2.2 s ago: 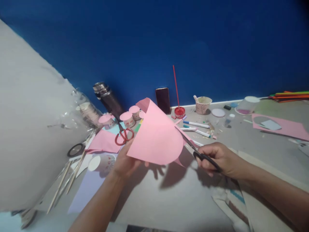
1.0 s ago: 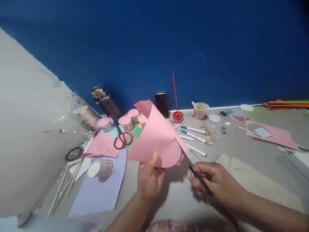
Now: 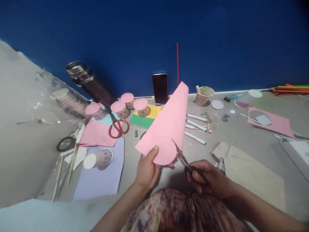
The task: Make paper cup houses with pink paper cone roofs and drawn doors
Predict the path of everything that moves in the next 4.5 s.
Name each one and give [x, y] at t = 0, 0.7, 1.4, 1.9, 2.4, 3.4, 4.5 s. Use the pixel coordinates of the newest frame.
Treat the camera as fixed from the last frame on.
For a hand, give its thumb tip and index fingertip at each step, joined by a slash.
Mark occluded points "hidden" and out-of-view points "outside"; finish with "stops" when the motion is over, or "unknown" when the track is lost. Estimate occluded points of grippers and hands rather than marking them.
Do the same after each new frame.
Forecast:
large pink paper sheet: [168, 126] [171, 127] [171, 129] [172, 130] [174, 130] [177, 134] [173, 138]
left hand: [162, 144]/[158, 134] [163, 144]/[165, 136] [162, 145]/[168, 140] [162, 145]/[170, 143] [161, 146]/[169, 146] [162, 149]/[171, 148] [163, 151]/[169, 154]
right hand: [191, 173]/[191, 183] [196, 169]/[194, 182] [194, 174]/[197, 184] [195, 173]/[198, 184] [194, 175]/[198, 185] stops

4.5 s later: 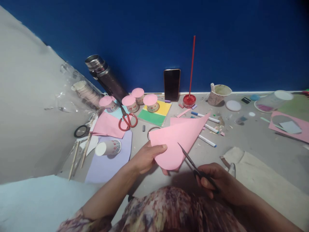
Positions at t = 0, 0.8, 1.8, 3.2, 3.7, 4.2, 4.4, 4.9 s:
black-handled scissors: [195, 169] [195, 170] [194, 171] [195, 173] [195, 173] [195, 174] stops
large pink paper sheet: [181, 135] [181, 136] [182, 134] [187, 135] [188, 135] [189, 136] [190, 136] [192, 138]
pink paper circle: hidden hidden [168, 157] [168, 160] [167, 161] [167, 163] [167, 163] [166, 166]
left hand: [169, 147]/[175, 152] [169, 150]/[175, 154] [170, 151]/[173, 154] [171, 155]/[174, 157] [170, 156]/[172, 160] [171, 158]/[171, 162] [171, 159]/[169, 164] [172, 161]/[168, 167]
right hand: [199, 177]/[203, 189] [198, 178]/[203, 190] [196, 181]/[204, 190] [199, 183]/[206, 193] [197, 185]/[207, 193] [198, 188]/[205, 195] [197, 188]/[204, 196] [197, 191]/[206, 198]

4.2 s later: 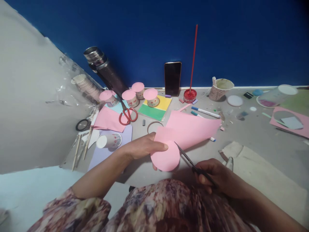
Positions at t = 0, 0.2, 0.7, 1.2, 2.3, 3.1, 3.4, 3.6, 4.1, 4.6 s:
black-handled scissors: [193, 166] [193, 166] [193, 168] [193, 168] [193, 170] [193, 172] stops
large pink paper sheet: [188, 130] [189, 130] [190, 132] [191, 133] [193, 135] [194, 137] [194, 138] [194, 138] [194, 140] [195, 141]
pink paper circle: [166, 155] [165, 156] [164, 158] [164, 159] [164, 162] [164, 165] [163, 166] stops
left hand: [170, 150]/[169, 155] [170, 151]/[168, 156] [170, 153]/[167, 159] [168, 148]/[160, 157] [168, 151]/[158, 156] [170, 153]/[151, 153] [169, 154]/[151, 153] [170, 155]/[151, 154] stops
right hand: [195, 179]/[202, 186] [194, 179]/[201, 187] [194, 181]/[203, 189] [195, 180]/[202, 187] [196, 183]/[203, 189] [196, 186]/[205, 191] [196, 188]/[205, 193] stops

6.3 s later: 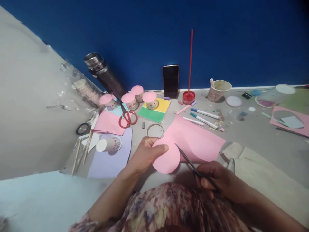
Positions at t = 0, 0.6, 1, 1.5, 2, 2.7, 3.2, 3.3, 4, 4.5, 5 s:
black-handled scissors: [194, 169] [195, 170] [195, 171] [195, 171] [195, 173] [196, 174] stops
pink paper circle: [167, 157] [166, 157] [166, 158] [166, 159] [166, 160] [166, 162] [165, 163] [166, 163] [165, 163] stops
left hand: [170, 148]/[167, 153] [170, 148]/[167, 153] [171, 150]/[167, 155] [172, 151]/[169, 156] [172, 153]/[168, 159] [172, 155]/[163, 161] [171, 157]/[159, 161] [171, 157]/[158, 160] [172, 158]/[159, 160] [172, 159]/[159, 160] [173, 161]/[162, 162]
right hand: [199, 182]/[204, 191] [199, 183]/[205, 191] [202, 184]/[205, 194] [201, 186]/[205, 194] [201, 186]/[205, 195] [202, 187]/[206, 196] [202, 190]/[205, 198] [202, 190]/[204, 198] [203, 191]/[205, 198] [203, 191]/[205, 199] [202, 194]/[205, 200]

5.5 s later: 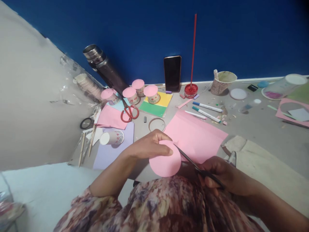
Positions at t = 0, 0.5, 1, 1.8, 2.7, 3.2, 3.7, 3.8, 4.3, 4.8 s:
left hand: [174, 155]/[164, 155] [174, 156]/[160, 153] [174, 158]/[165, 157] [174, 158]/[165, 156] [172, 159]/[173, 162] [172, 159]/[173, 162] [173, 160]/[179, 163] [173, 159]/[178, 161] [174, 151]/[166, 152] [173, 152]/[163, 152]
right hand: [204, 184]/[205, 190] [203, 183]/[208, 191] [202, 184]/[207, 191] [199, 183]/[208, 189] [200, 185]/[207, 189] [200, 183]/[206, 188] [198, 184]/[207, 188] [198, 183]/[207, 189] stops

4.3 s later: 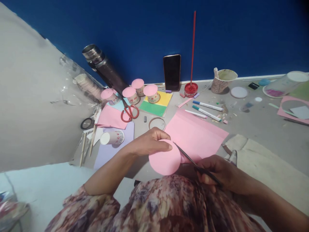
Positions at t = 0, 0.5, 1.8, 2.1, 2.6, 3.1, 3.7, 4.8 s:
black-handled scissors: [196, 166] [196, 167] [197, 169] [197, 170] [200, 162] [194, 135] [198, 128] [196, 132]
large pink paper sheet: [196, 135] [195, 135] [196, 136] [195, 136] [189, 158] stops
pink paper circle: [165, 157] [165, 159] [164, 162] [163, 162] [162, 165] [173, 143] [183, 133] [177, 134]
left hand: [174, 150]/[166, 152] [173, 152]/[163, 152] [172, 155]/[169, 157] [171, 155]/[165, 158] [172, 158]/[160, 159] [170, 135]/[168, 136] [186, 136]/[183, 128] [180, 134]/[178, 127]
right hand: [199, 179]/[206, 187] [198, 180]/[206, 187] [199, 184]/[206, 190] [196, 182]/[206, 189] [202, 176]/[208, 183] [190, 142]/[200, 150] [200, 132]/[203, 135] [199, 134]/[201, 137]

